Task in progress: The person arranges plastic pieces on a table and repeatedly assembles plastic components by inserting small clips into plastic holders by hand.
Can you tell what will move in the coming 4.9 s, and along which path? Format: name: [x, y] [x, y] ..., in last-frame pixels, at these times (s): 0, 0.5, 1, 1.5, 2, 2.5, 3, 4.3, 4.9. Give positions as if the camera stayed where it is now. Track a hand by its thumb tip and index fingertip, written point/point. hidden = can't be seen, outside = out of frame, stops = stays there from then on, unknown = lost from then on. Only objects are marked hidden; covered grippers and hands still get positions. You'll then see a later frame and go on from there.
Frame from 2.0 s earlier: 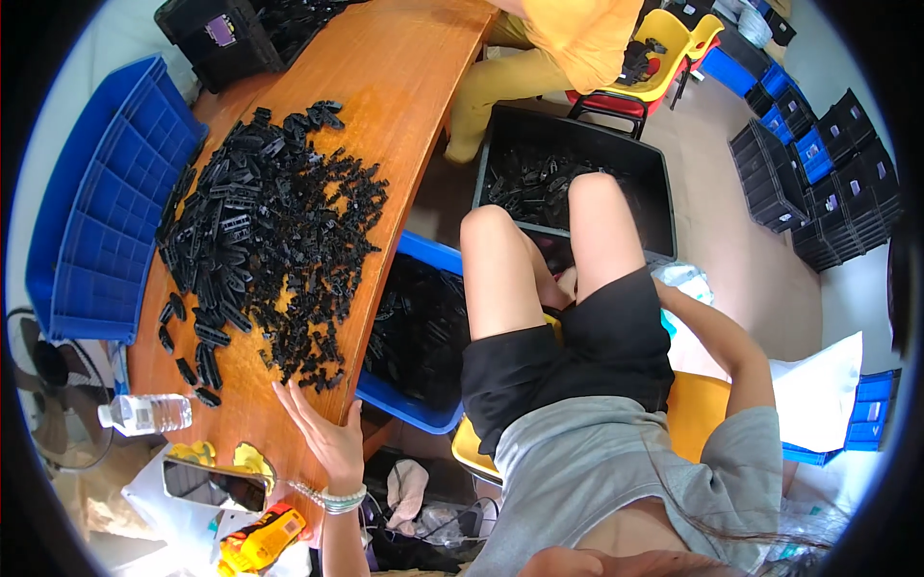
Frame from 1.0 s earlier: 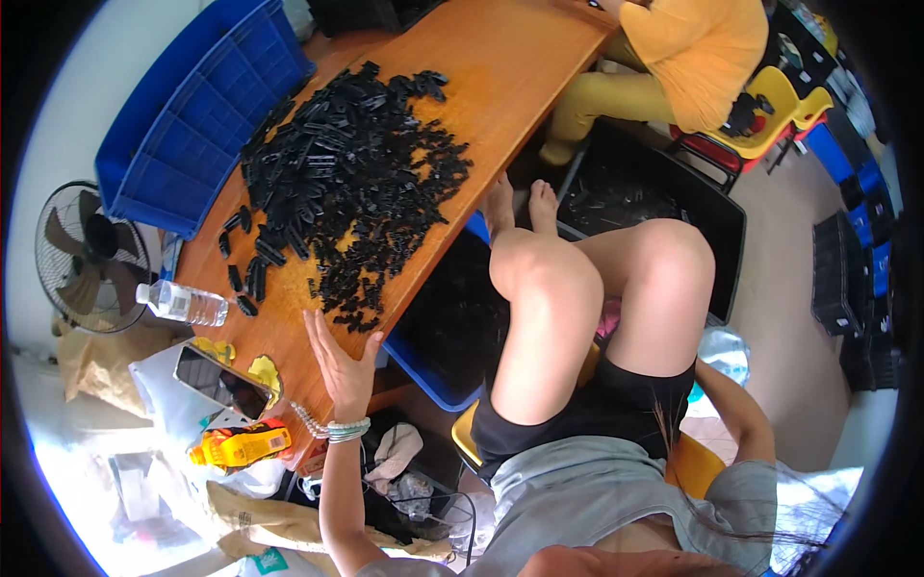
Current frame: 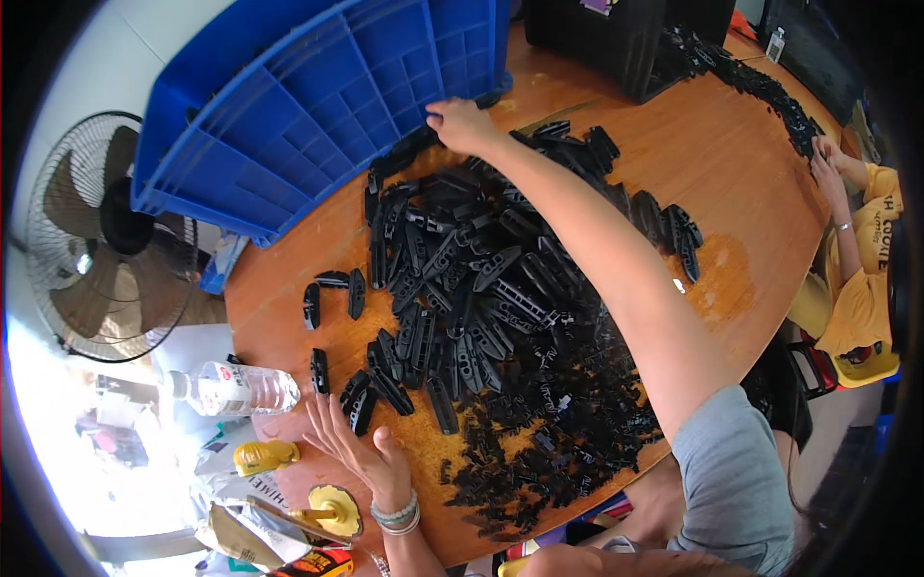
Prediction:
black plastic holder: hidden [315, 202] [315, 202] [292, 230] hidden hidden hidden hidden hidden
bunch of black plastic holders: [407, 150] [373, 222] [347, 274] [347, 274] [370, 362] hidden hidden hidden hidden
left hand: [393, 421]/[336, 392] [417, 424]/[361, 395] [420, 425]/[358, 392] [400, 413]/[349, 401] [346, 400]/[305, 392] [381, 384]/[344, 370] [365, 400]/[338, 378] [345, 436]/[324, 416] [393, 498]/[388, 485]
right hand: [429, 123]/[427, 111] [375, 204]/[381, 196] [462, 121]/[475, 98] [329, 231]/[339, 205] [351, 351]/[355, 343] [572, 445]/[561, 437] [725, 498]/[732, 490] [703, 411]/[701, 406] [620, 384]/[624, 382]

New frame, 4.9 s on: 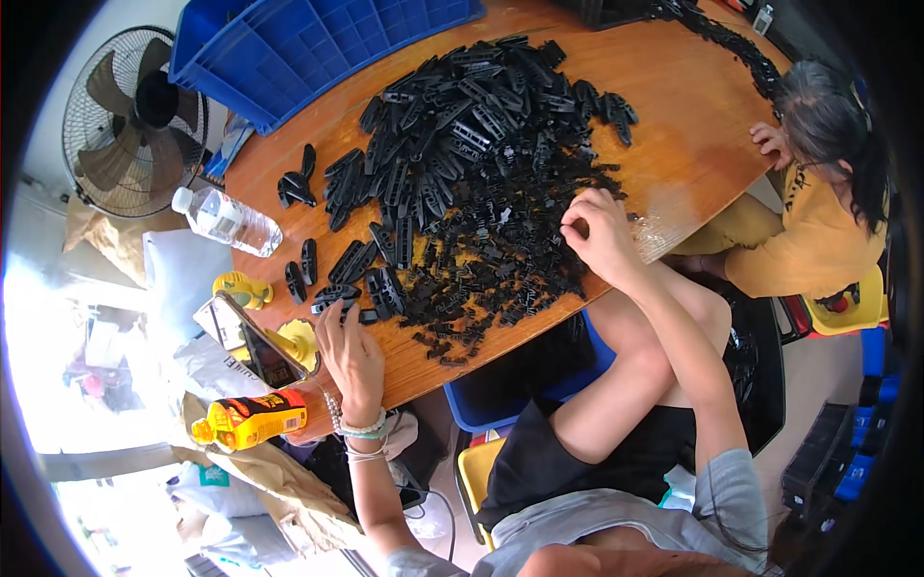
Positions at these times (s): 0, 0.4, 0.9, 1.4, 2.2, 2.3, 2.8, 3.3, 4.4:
black plastic holder: [335, 312] [343, 345] [505, 329] [513, 349] hidden hidden hidden hidden hidden
black plastic holder: [378, 294] [378, 294] [378, 294] [378, 294] [378, 294] [372, 298] [469, 330] [486, 338] hidden
black plastic holder: [396, 290] [396, 290] [396, 290] [396, 290] [396, 290] [396, 290] [396, 290] [396, 290] [433, 313]
left hand: [352, 330]/[349, 308] [342, 351]/[325, 340] [510, 343]/[492, 323] [517, 365]/[506, 347] [388, 306]/[373, 313] [382, 311]/[373, 318] [467, 353]/[453, 329] [485, 356]/[471, 335] [434, 328]/[414, 316]
right hand: [567, 226]/[571, 223] [562, 246]/[559, 238] [542, 317]/[538, 309] [538, 358]/[533, 336] [503, 260]/[513, 252] [502, 259]/[515, 254] [499, 325]/[501, 315] [516, 347]/[515, 328] [518, 277]/[525, 268]

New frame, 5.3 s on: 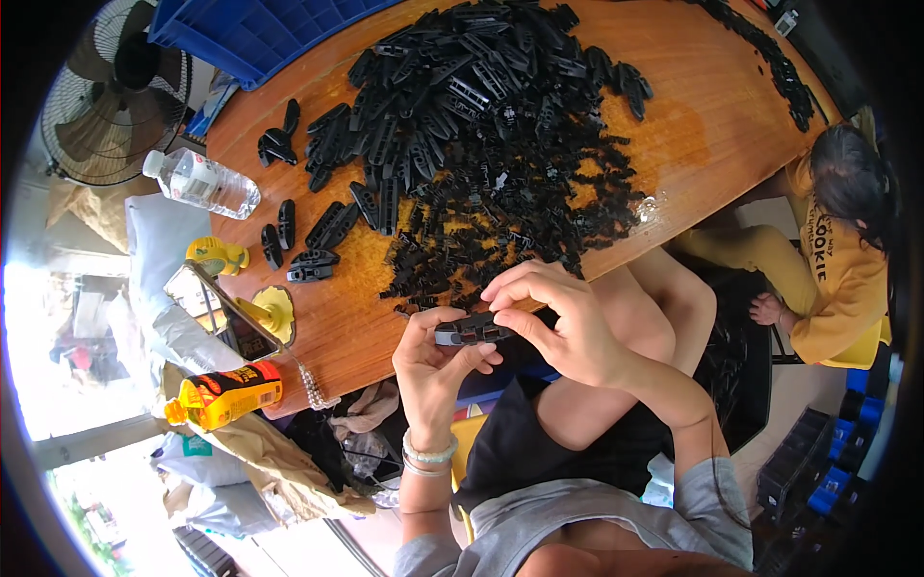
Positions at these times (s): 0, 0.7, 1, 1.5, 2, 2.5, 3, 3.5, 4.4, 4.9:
black plastic holder: [474, 330] [476, 339] [477, 355] [500, 363] hidden hidden hidden hidden hidden hidden
black plastic holder: [310, 273] [310, 273] [310, 273] [310, 273] [316, 278] [425, 308] [477, 337] [477, 364] hidden hidden
black plastic holder: [315, 258] [315, 258] [315, 258] [315, 258] [315, 258] [315, 258] [315, 258] [315, 258] [345, 287] [399, 316]
left hand: [486, 343]/[460, 313] [480, 352]/[459, 327] [484, 369]/[462, 343] [413, 330]/[399, 323] [319, 288]/[309, 272] [441, 316]/[404, 296] [485, 345]/[470, 321] [475, 372]/[462, 348] [348, 300]/[330, 292] [415, 322]/[397, 302]
right hand: [501, 315]/[502, 310] [504, 350]/[500, 313] [503, 370]/[497, 337] [508, 340]/[509, 322] [490, 223]/[495, 219] [494, 296]/[485, 291] [500, 323]/[504, 316] [501, 371]/[497, 343] [418, 257]/[415, 248] [432, 298]/[426, 286]

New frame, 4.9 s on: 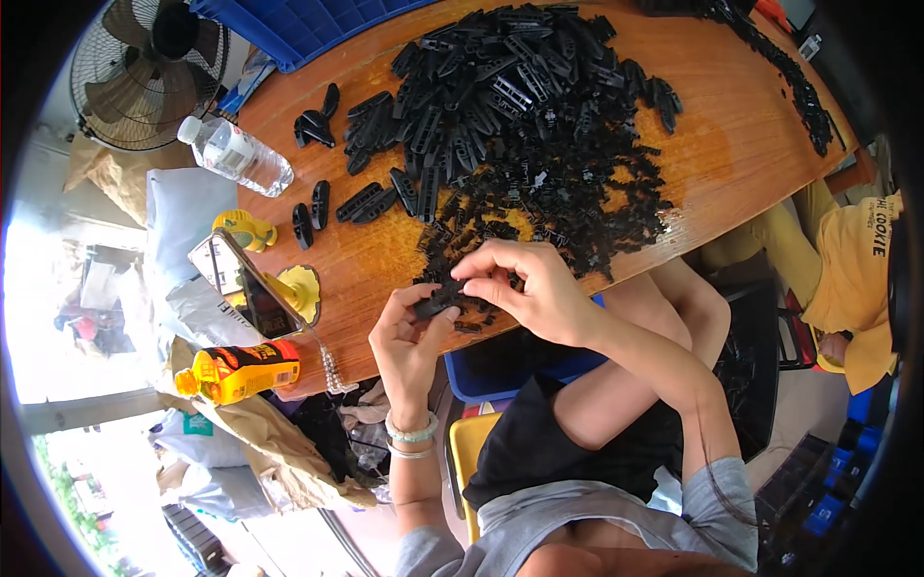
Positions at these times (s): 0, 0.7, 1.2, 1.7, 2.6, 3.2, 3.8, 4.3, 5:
black plastic holder: [440, 299] [486, 325] hidden hidden hidden hidden hidden hidden hidden
black plastic holder: [375, 206] [375, 206] [375, 206] [368, 224] [459, 318] [479, 316] hidden hidden hidden
black plastic holder: [358, 201] [358, 201] [358, 201] [358, 201] [358, 201] [358, 201] [362, 205] [395, 257] [447, 296]
left hand: [448, 309]/[432, 289] [479, 342]/[472, 325] [369, 229]/[360, 218] [375, 233]/[362, 224] [471, 324]/[455, 300] [476, 327]/[466, 306] [358, 220]/[356, 194] [387, 270]/[381, 249] [446, 296]/[436, 278]
right hand: [470, 285]/[465, 273] [495, 332]/[493, 306] [465, 280]/[464, 274] [444, 236]/[447, 231] [492, 314]/[488, 307] [506, 320]/[503, 287] [482, 237]/[480, 239] [465, 220]/[464, 216] [477, 297]/[463, 281]

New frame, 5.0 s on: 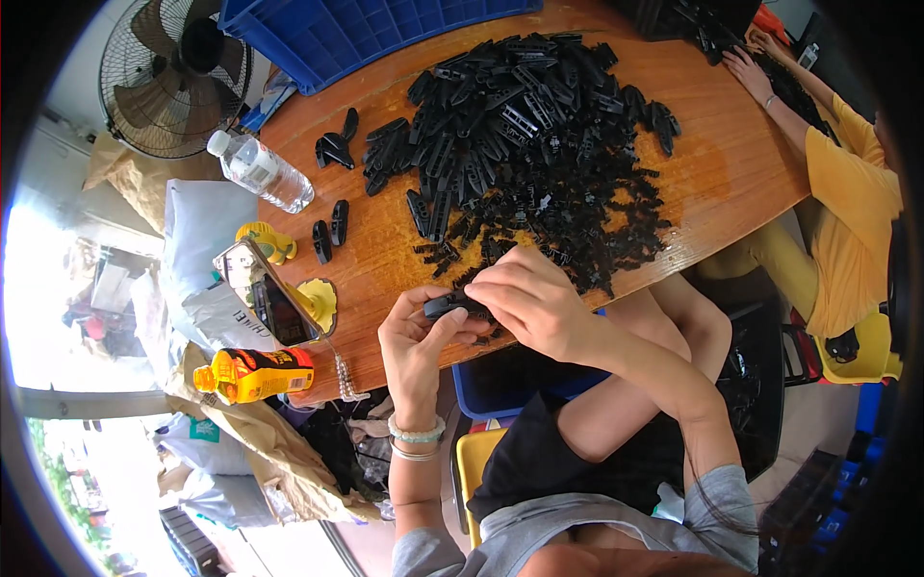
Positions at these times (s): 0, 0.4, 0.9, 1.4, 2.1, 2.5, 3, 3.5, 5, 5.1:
black plastic holder: [456, 304] [461, 309] [536, 364] hidden hidden hidden hidden hidden hidden hidden
black plastic holder: [339, 222] [339, 222] [339, 222] [412, 259] [411, 296] [433, 306] [466, 301] [482, 295] [542, 365] [542, 365]
black plastic holder: [322, 241] [322, 241] [322, 241] [391, 240] [378, 255] stops
small black plastic clip: hidden hidden hidden hidden hidden [509, 220] [525, 213] [523, 248] hidden hidden
left hand: [455, 308]/[447, 291] [467, 311]/[458, 296] [389, 253]/[376, 243] [408, 273]/[398, 253] [417, 307]/[401, 302] [437, 316]/[423, 311] [466, 314]/[451, 305] [485, 309]/[466, 303] [431, 311]/[410, 295] [410, 297]/[389, 286]
right hand: [484, 308]/[471, 293] [492, 317]/[480, 297] [538, 363]/[538, 355] [465, 230]/[465, 228] [460, 227]/[462, 226] [489, 227]/[496, 223] [531, 211]/[523, 205] [529, 251]/[514, 241] [539, 339]/[532, 336] [536, 322]/[531, 321]

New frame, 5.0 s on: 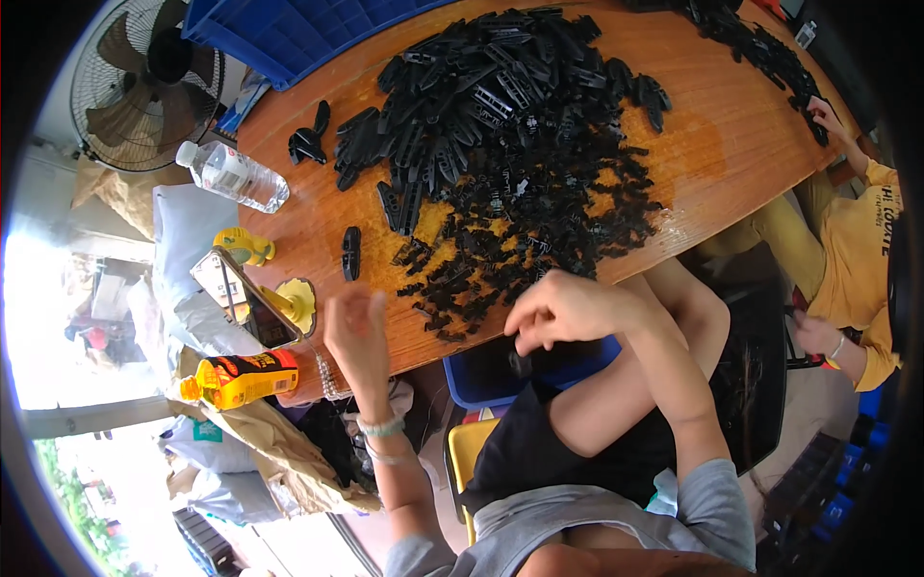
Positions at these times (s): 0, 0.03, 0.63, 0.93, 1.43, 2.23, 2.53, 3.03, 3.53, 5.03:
small yellow handheld fan: [244, 245] [244, 245] [244, 245] [244, 245] [244, 245] [244, 245] [247, 246] [263, 229] [269, 226] [272, 221]
black plastic holder: [351, 252] [351, 252] [402, 286] [461, 304] [467, 309] [521, 352] hidden hidden hidden hidden
left hand: [408, 307]/[387, 291] [387, 293]/[366, 283] [400, 295]/[386, 286] [458, 314]/[441, 293] [465, 317]/[454, 300] [389, 281]/[365, 261] [282, 228]/[243, 265] [287, 215]/[252, 238] [298, 208]/[263, 236] [299, 204]/[270, 226]
right hand: [521, 333]/[514, 330] [516, 316]/[512, 314] [538, 197]/[535, 190] [486, 283]/[483, 280] [486, 291]/[489, 289] [526, 347]/[521, 327] [522, 367]/[516, 345] [530, 380]/[521, 353] [523, 384]/[513, 357] [521, 383]/[519, 362]

